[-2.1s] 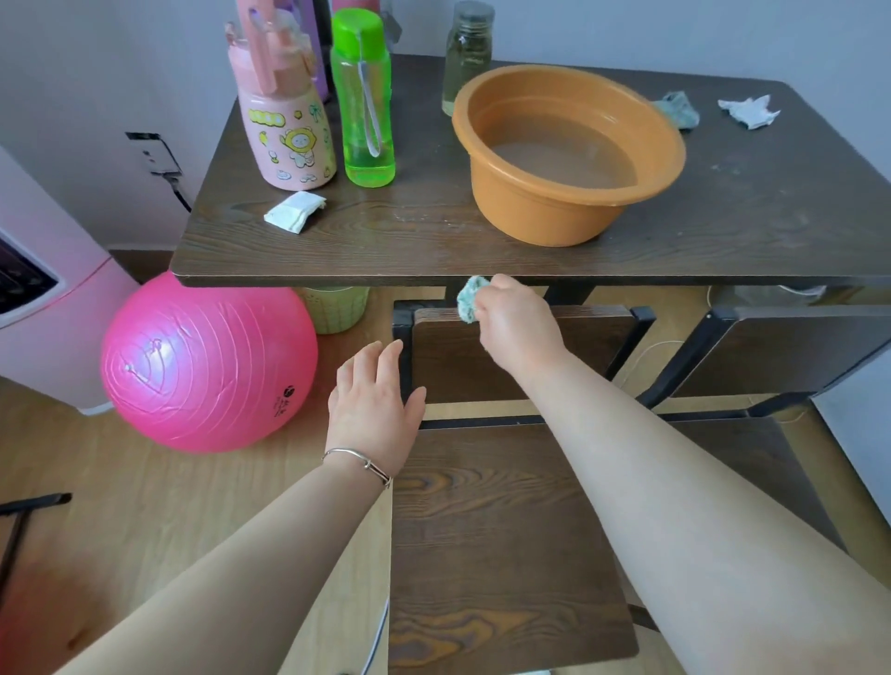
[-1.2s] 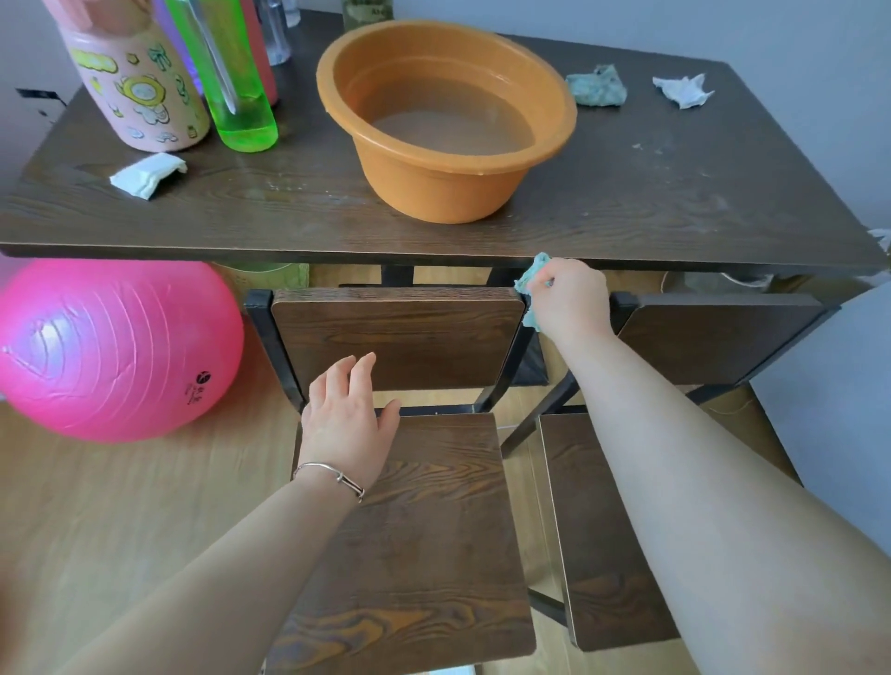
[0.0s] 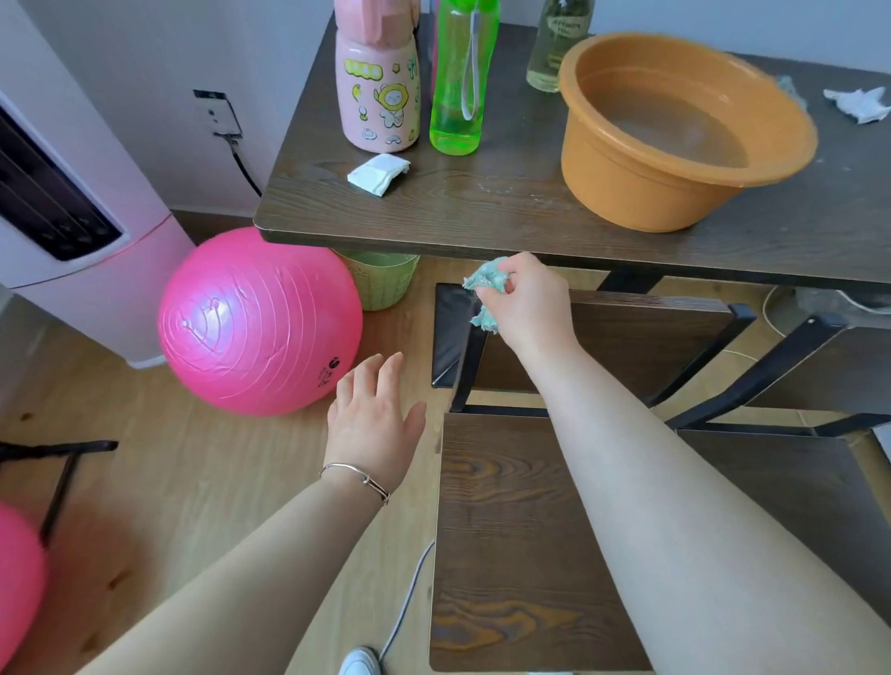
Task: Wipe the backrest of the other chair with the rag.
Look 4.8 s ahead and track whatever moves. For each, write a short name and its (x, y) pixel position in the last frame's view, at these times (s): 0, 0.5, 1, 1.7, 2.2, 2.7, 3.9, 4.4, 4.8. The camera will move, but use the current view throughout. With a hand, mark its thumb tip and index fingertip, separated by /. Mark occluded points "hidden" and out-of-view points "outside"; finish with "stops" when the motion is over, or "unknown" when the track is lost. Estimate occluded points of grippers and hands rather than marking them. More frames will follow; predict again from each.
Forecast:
light teal rag: (487, 287) (573, 388) (623, 440) (580, 404) (573, 406) (567, 406) (536, 417) (461, 422) (460, 528)
left hand: (419, 400)/(395, 352) (502, 424)/(478, 377) (552, 457)/(530, 418) (549, 435)/(529, 403) (541, 431)/(523, 401) (534, 432)/(516, 401) (460, 452)/(440, 424) (432, 473)/(412, 442) (426, 507)/(411, 467)
right hand: (486, 281)/(505, 259) (590, 381)/(587, 370) (633, 441)/(632, 429) (597, 419)/(589, 395) (586, 408)/(582, 397) (584, 408)/(577, 397) (549, 418)/(542, 407) (471, 428)/(463, 416) (477, 533)/(461, 527)

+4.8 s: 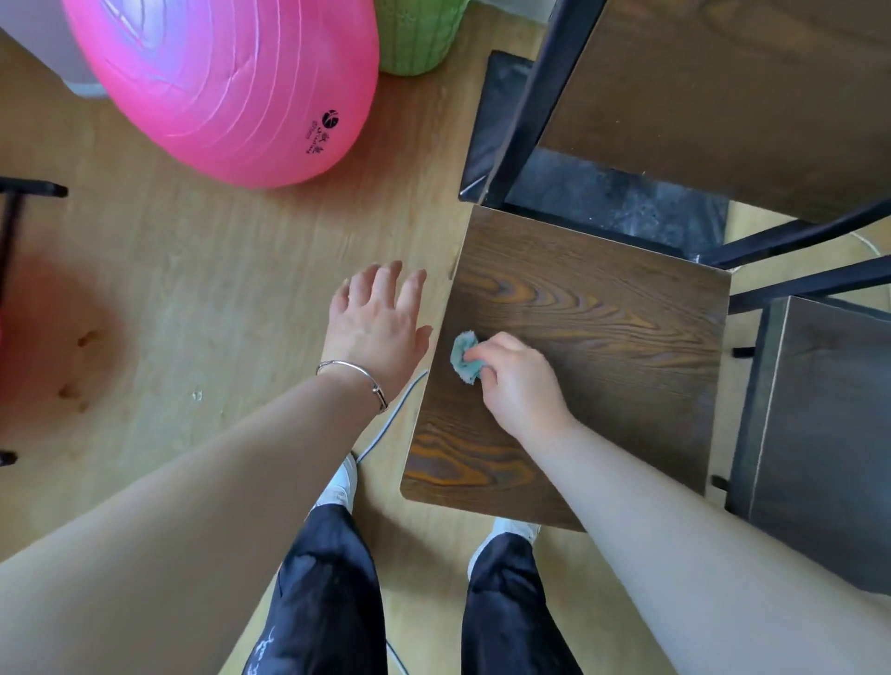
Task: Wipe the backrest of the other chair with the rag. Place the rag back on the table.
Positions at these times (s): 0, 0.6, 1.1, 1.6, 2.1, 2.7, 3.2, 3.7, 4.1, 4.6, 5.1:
light teal rag: (466, 356) (468, 331) (479, 486) (606, 424) (712, 497) (465, 465) (443, 448) outside hidden hidden hidden
left hand: (427, 321)/(415, 262) (409, 362)/(403, 303) (449, 397)/(448, 336) (507, 415)/(509, 357) (498, 442)/(503, 384) (401, 420)/(412, 361) (380, 373)/(378, 299) unknown
right hand: (488, 367)/(468, 356) (488, 344)/(468, 330) (506, 508)/(480, 489) (619, 450)/(604, 419) (728, 527)/(716, 489) (474, 496)/(467, 459) (460, 471)/(449, 438) outside unknown

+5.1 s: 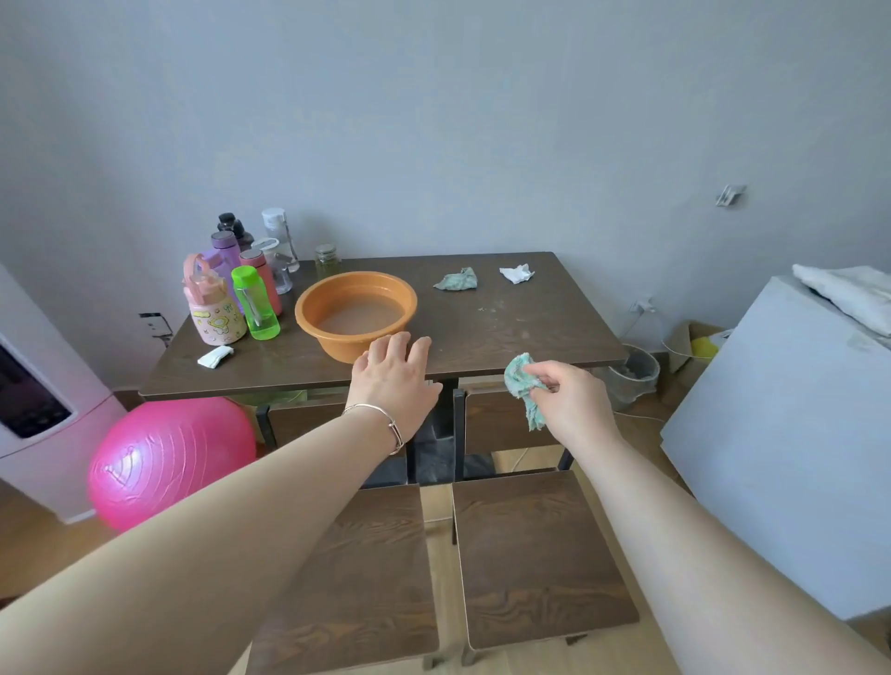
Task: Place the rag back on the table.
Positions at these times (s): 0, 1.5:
light teal rag: (523, 381) (521, 319)
left hand: (437, 372)/(425, 330) (472, 319)/(458, 298)
right hand: (533, 386)/(531, 363) (529, 318)/(526, 317)

